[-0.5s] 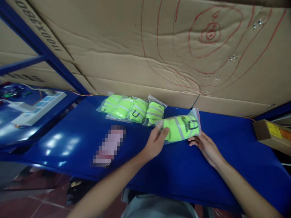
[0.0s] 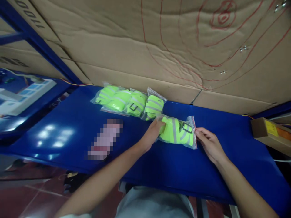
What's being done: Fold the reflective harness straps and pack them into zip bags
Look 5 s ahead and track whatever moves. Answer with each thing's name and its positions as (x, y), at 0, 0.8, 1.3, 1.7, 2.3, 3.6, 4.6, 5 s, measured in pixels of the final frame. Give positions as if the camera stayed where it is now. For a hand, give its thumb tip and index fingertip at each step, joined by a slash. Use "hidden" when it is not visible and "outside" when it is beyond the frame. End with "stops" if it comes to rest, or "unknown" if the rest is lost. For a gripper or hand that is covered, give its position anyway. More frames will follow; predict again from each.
clear zip bag: (177, 131) (179, 124) (181, 125) (179, 124) (184, 129) (186, 134) (169, 85) (184, 114)
neon reflective harness with black buckles: (177, 131) (179, 124) (181, 125) (179, 124) (182, 127) (185, 134) (222, 115) (222, 119)
left hand: (165, 122)/(168, 119) (181, 142)/(182, 146) (185, 147)/(181, 146) (182, 145)/(182, 146) (181, 147)/(179, 147) (175, 134)/(175, 123) (156, 93)/(157, 92) (183, 141)/(181, 144)
right hand: (195, 131)/(193, 132) (183, 148)/(184, 146) (182, 147)/(183, 147) (183, 148)/(184, 144) (200, 134)/(203, 134) (190, 141)/(190, 131) (231, 119)/(229, 115) (231, 121)/(228, 118)

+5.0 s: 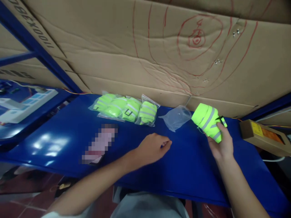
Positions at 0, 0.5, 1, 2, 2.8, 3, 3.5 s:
neon reflective harness with black buckles: (208, 121) (191, 127) (165, 140) (172, 147) (170, 147) (173, 151) (172, 154)
left hand: (173, 142)/(171, 146) (173, 133)/(172, 131) (156, 124)/(164, 134) (166, 149)/(166, 135) (163, 130)/(165, 137) (159, 128)/(162, 132) (166, 145)/(167, 139)
right hand: (216, 122)/(214, 120) (198, 131)/(198, 127) (179, 154)/(172, 145) (183, 145)/(181, 138) (176, 150)/(175, 136) (183, 142)/(177, 135) (180, 144)/(175, 136)

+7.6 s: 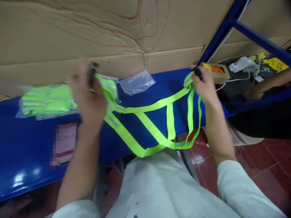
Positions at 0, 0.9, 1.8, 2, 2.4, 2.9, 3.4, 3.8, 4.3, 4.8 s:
neon reflective harness with black buckles: hidden (150, 123) (148, 123) (152, 120) (147, 121) (141, 118) (146, 109) (146, 112) stops

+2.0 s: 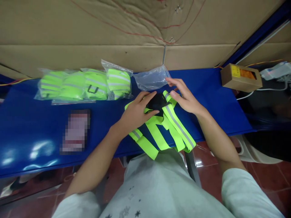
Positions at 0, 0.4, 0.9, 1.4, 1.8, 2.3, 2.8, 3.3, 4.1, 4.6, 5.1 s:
neon reflective harness with black buckles: (165, 124) (158, 123) (156, 123) (162, 113) (159, 114) (159, 113) (159, 113) (161, 113) (159, 115) stops
left hand: (157, 111)/(156, 93) (127, 113)/(125, 105) (108, 112)/(94, 102) (119, 97)/(98, 73) (127, 97)/(125, 94) (118, 92)/(119, 87) (122, 99)/(117, 87) (120, 96)/(114, 86) (126, 90)/(113, 76) (123, 87)/(110, 76) (127, 91)/(119, 82)
right hand: (169, 96)/(163, 83) (175, 102)/(174, 91) (209, 106)/(208, 92) (210, 88)/(212, 73) (192, 84)/(191, 79) (191, 84)/(190, 81) (190, 82)/(189, 81) (191, 82)/(191, 83) (186, 80)/(190, 76) (163, 85)/(161, 82) (180, 86)/(183, 84)

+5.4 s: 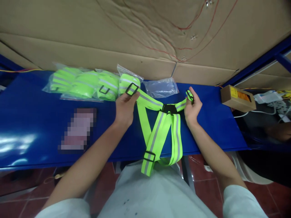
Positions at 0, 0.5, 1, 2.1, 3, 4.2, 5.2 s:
neon reflective harness with black buckles: (162, 124) (161, 132) (167, 133) (168, 137) (169, 135) (176, 125) (169, 124)
left hand: (141, 94)/(138, 91) (150, 95)/(150, 83) (171, 108)/(172, 97) (166, 120)/(166, 115) (169, 119)/(166, 113) (163, 132)/(163, 126) (161, 112)/(162, 109)
right hand: (187, 98)/(188, 89) (161, 112)/(158, 98) (173, 106)/(171, 102) (168, 115)/(163, 108) (167, 122)/(169, 120) (183, 100)/(182, 100) (184, 93)/(183, 94)

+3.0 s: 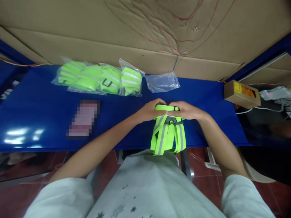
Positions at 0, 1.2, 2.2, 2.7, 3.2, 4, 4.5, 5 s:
neon reflective harness with black buckles: (168, 127) (175, 117) (168, 117) (167, 119) (170, 117) (177, 112) (185, 114) (185, 112)
left hand: (168, 112)/(166, 106) (161, 123)/(162, 118) (160, 105)/(162, 102) (163, 106)/(164, 103) (161, 105)/(159, 106) (176, 153)/(180, 130) (158, 144)/(160, 140) (168, 143)/(170, 135)
right hand: (166, 114)/(169, 114) (183, 93)/(182, 94) (184, 87)/(183, 88) (182, 89)/(182, 88) (186, 87)/(183, 87) (186, 88)/(187, 91) (206, 91)/(207, 92) unknown

